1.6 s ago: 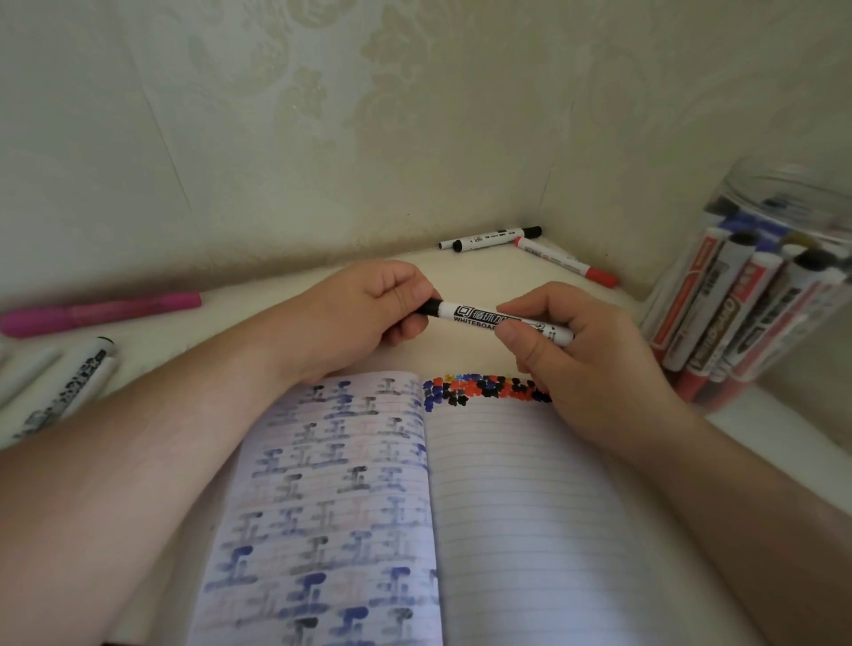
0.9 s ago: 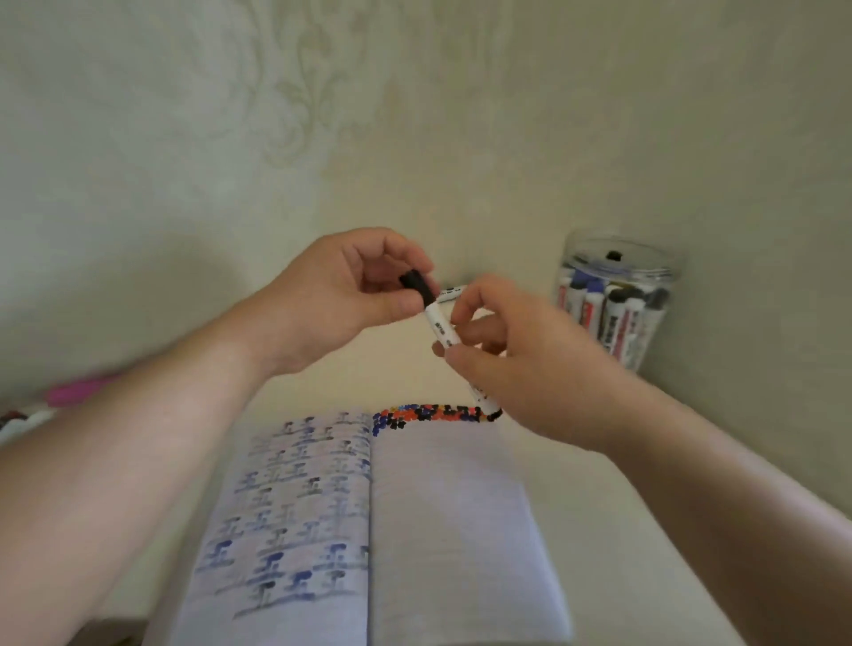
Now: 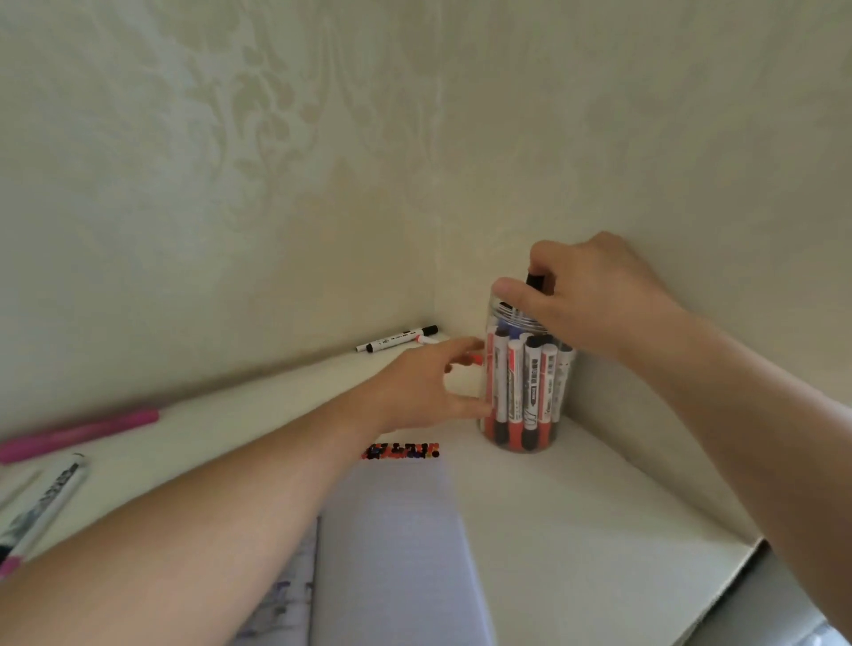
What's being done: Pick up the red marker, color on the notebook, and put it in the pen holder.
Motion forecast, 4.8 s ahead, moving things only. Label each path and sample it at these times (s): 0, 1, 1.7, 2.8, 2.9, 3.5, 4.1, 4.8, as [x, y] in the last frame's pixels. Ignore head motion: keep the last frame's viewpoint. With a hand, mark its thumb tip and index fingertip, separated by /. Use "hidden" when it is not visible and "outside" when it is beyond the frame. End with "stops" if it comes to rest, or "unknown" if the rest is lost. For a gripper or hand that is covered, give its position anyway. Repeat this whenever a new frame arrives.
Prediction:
red-capped whiteboard marker: [466, 357] [352, 406] [392, 386] [415, 412] [421, 411] [412, 426] [417, 422] [422, 398]
left hand: [496, 403]/[493, 345] [349, 396]/[349, 380] [360, 405]/[359, 402] [346, 486]/[357, 453] [347, 484]/[359, 451] [346, 486]/[357, 452] [346, 486]/[358, 453] [323, 428]/[342, 399]
right hand: [498, 276]/[541, 290] [343, 407]/[353, 402] [345, 381]/[378, 391] [359, 427]/[377, 429] [366, 432]/[382, 434] [367, 442]/[385, 449] [373, 439]/[390, 445] [365, 405]/[387, 408]

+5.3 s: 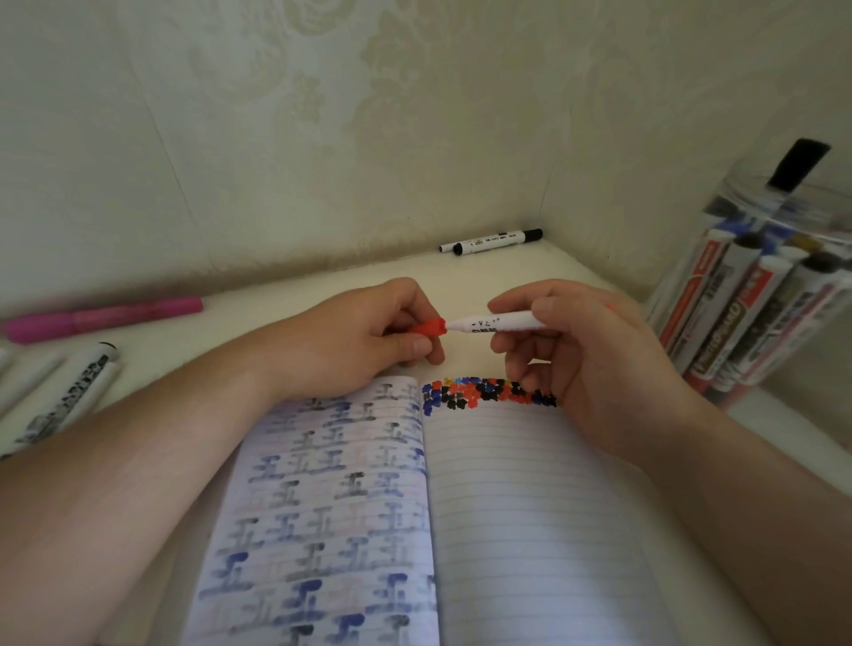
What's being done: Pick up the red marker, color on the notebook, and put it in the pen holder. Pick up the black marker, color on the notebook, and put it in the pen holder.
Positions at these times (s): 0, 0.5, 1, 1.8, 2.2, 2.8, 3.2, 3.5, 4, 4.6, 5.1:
red-capped whiteboard marker: [503, 322] [487, 321] [479, 318] outside outside [817, 209] stops
black-capped whiteboard marker: [498, 242] [498, 242] [498, 242] [498, 242] [498, 242] [510, 238] [501, 275] [545, 298] [530, 289] [591, 279] [571, 356]
clear plastic pen holder jar: [750, 293] [750, 293] [750, 293] [750, 293] [749, 310] [759, 295] stops
left hand: [425, 342]/[436, 338] [417, 289]/[434, 328] [417, 291]/[427, 326] [812, 328]/[735, 156] [808, 322]/[794, 177] [468, 278]/[471, 268] [468, 284]/[476, 273] [443, 188]/[494, 240] [484, 311]/[460, 308] [474, 380]/[479, 332] [476, 427]/[484, 386]
right hand: [536, 314]/[492, 316] [501, 323]/[499, 328] [493, 316]/[494, 321] outside outside/[808, 239] [497, 294]/[473, 282] [505, 310]/[487, 258] [492, 265]/[497, 311] [494, 266]/[524, 300] [542, 257]/[536, 275] [499, 369]/[539, 383]

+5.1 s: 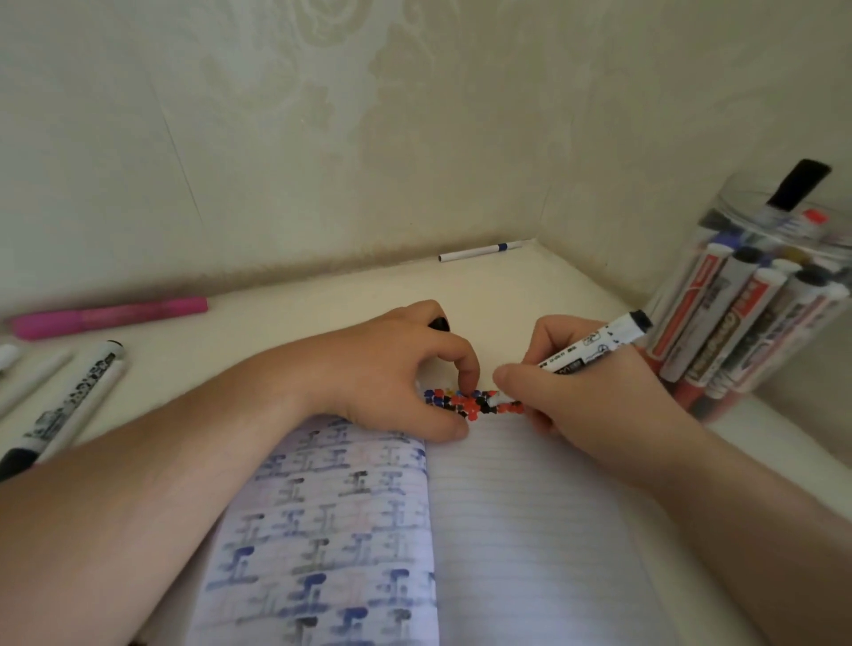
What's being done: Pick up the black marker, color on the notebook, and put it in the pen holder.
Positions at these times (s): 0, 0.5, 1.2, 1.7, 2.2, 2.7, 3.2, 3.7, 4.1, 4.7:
black-capped whiteboard marker: [568, 361] [558, 369] [561, 371] [568, 363] [539, 329] [513, 326] [499, 324] [556, 333] outside hidden
clear plastic pen holder jar: [755, 306] [755, 306] [755, 306] [755, 306] [755, 306] [755, 306] [755, 306] [755, 306] [745, 320] [756, 346]
left hand: [475, 430]/[484, 390] [472, 436]/[483, 390] [471, 437]/[482, 389] [472, 416]/[486, 356] [450, 357]/[455, 340] [450, 326]/[471, 327] [440, 312]/[440, 310] [481, 317]/[483, 300] outside/[686, 183] [837, 475]/[799, 263]
right hand: [499, 374]/[537, 387] [496, 384]/[530, 393] [494, 382]/[531, 394] [501, 375]/[540, 388] [576, 316]/[511, 316] [519, 327]/[526, 326] [515, 331]/[517, 334] [559, 338]/[553, 348] outside outside

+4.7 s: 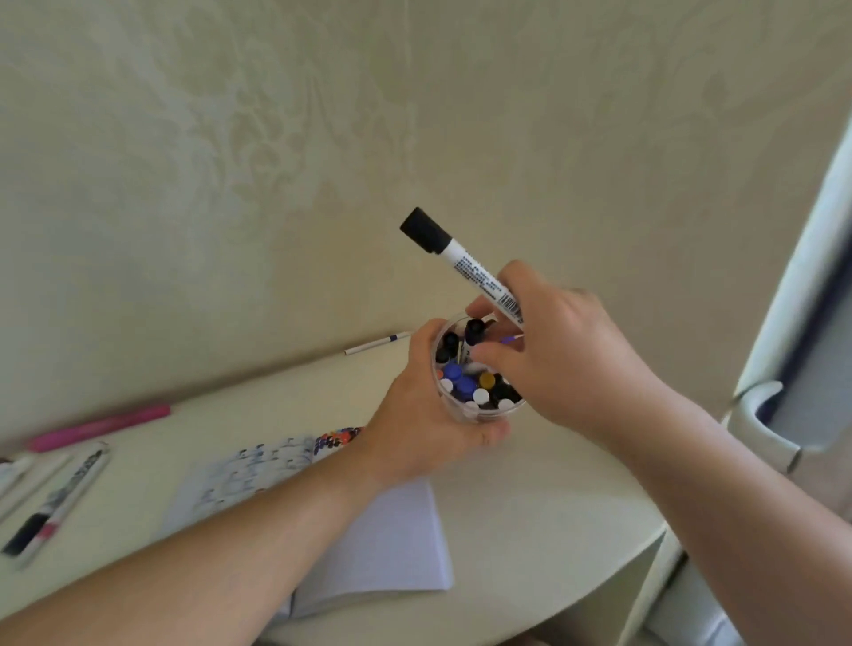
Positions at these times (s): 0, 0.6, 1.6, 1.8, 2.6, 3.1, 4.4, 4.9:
black-capped whiteboard marker: [473, 270] [483, 307] [445, 334] [428, 341] [429, 344] [486, 300] [431, 408] [432, 376]
clear plastic pen holder jar: [477, 370] [478, 388] [467, 391] [459, 382] [465, 383] [465, 384] [465, 383] [464, 392]
left hand: [503, 428]/[460, 326] [506, 444]/[476, 345] [494, 437]/[468, 339] [483, 434]/[461, 360] [485, 433]/[456, 359] [488, 457]/[446, 339] [488, 441]/[461, 344] [490, 456]/[463, 350]
right hand: [480, 343]/[495, 312] [480, 377]/[489, 368] [470, 382]/[481, 371] [456, 382]/[453, 358] [453, 400]/[443, 377] [518, 326]/[505, 365] [480, 410]/[451, 397] [455, 392]/[458, 389]

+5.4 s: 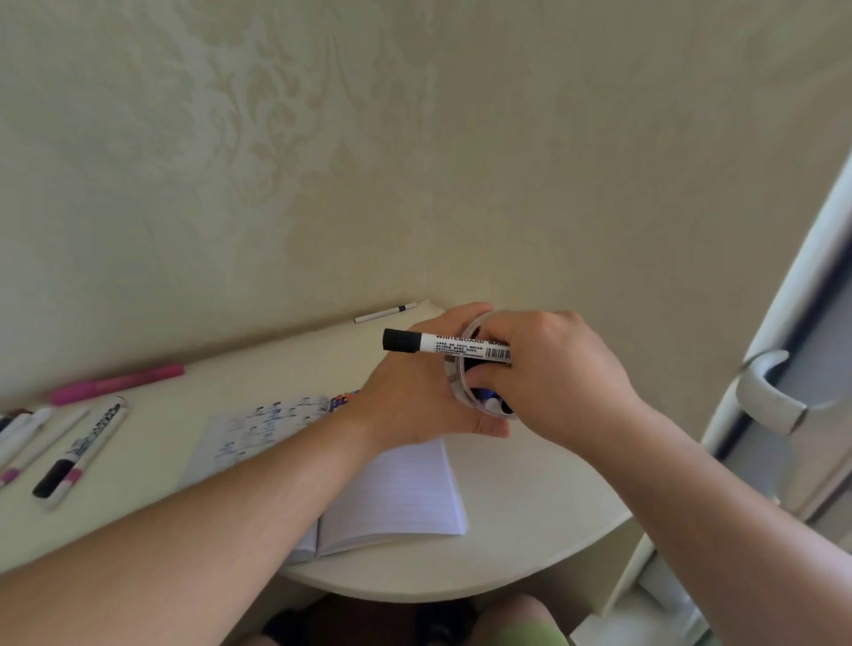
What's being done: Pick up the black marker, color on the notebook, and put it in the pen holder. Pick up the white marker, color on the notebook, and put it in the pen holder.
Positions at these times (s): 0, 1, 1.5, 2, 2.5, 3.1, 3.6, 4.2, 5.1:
black-capped whiteboard marker: [454, 346] [551, 335] [522, 334] [495, 317] [447, 250] stops
thin white marker with blue band: [385, 312] [385, 312] [385, 312] [385, 312] [385, 312] [385, 310] [327, 334] [348, 327] [376, 351]
clear plastic pen holder jar: [483, 365] [487, 371] [487, 364] [488, 362] [459, 323] [457, 300] stops
left hand: [507, 427]/[495, 327] [498, 443]/[484, 318] [502, 433]/[487, 317] [506, 429]/[491, 316] [475, 296]/[455, 275] [374, 323]/[370, 316] [341, 338]/[335, 339] [362, 352]/[354, 351] [362, 419]/[367, 395]
right hand: [476, 374]/[476, 363] [530, 329]/[519, 341] [521, 334]/[539, 332] [519, 303]/[516, 304] [460, 336]/[498, 268] [485, 323]/[518, 274] [351, 350]/[347, 330] [353, 321]/[369, 332] [380, 385]/[387, 381]

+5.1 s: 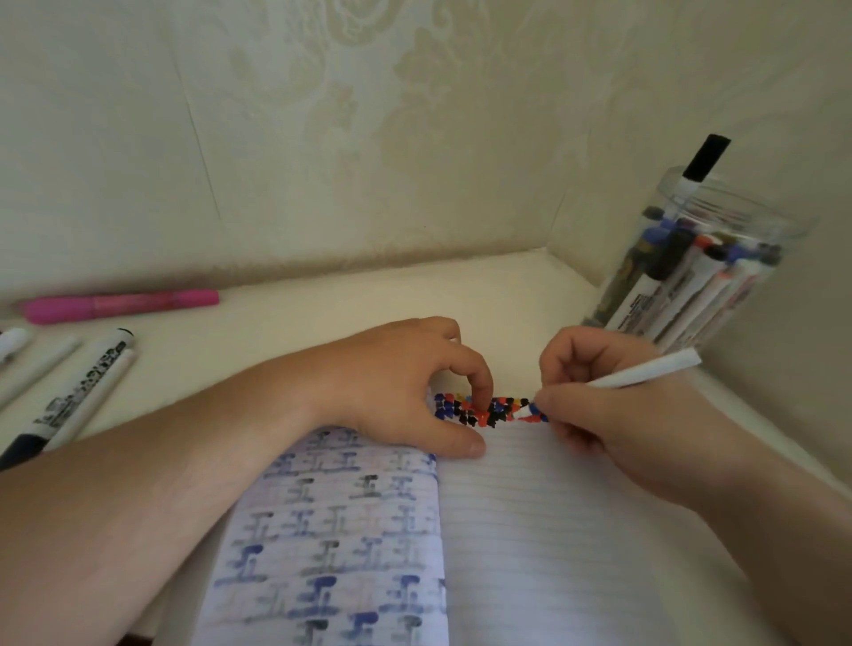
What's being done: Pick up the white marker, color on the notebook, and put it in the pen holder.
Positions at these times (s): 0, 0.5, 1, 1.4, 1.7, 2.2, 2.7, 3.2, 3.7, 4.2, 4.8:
thin white marker with blue band: [608, 384] [585, 387] [582, 390] [583, 393] [585, 389] [607, 353] [568, 352] [547, 346] hidden outside hidden
left hand: [495, 450]/[497, 404] [495, 451]/[496, 405] [494, 449]/[495, 404] [493, 449]/[495, 404] [493, 449]/[495, 404] [451, 347]/[463, 329] [474, 354]/[493, 345] [468, 344]/[473, 315] [498, 365]/[496, 378] [492, 377]/[486, 392] [489, 376]/[482, 391]
right hand: [532, 402]/[557, 406] [523, 398]/[554, 413] [525, 402]/[556, 413] [526, 401]/[555, 411] [530, 398]/[556, 411] [555, 348]/[568, 351] [558, 347]/[542, 344] [543, 343]/[540, 347] [781, 225]/[825, 205] [814, 80]/outside [705, 151]/[722, 216]

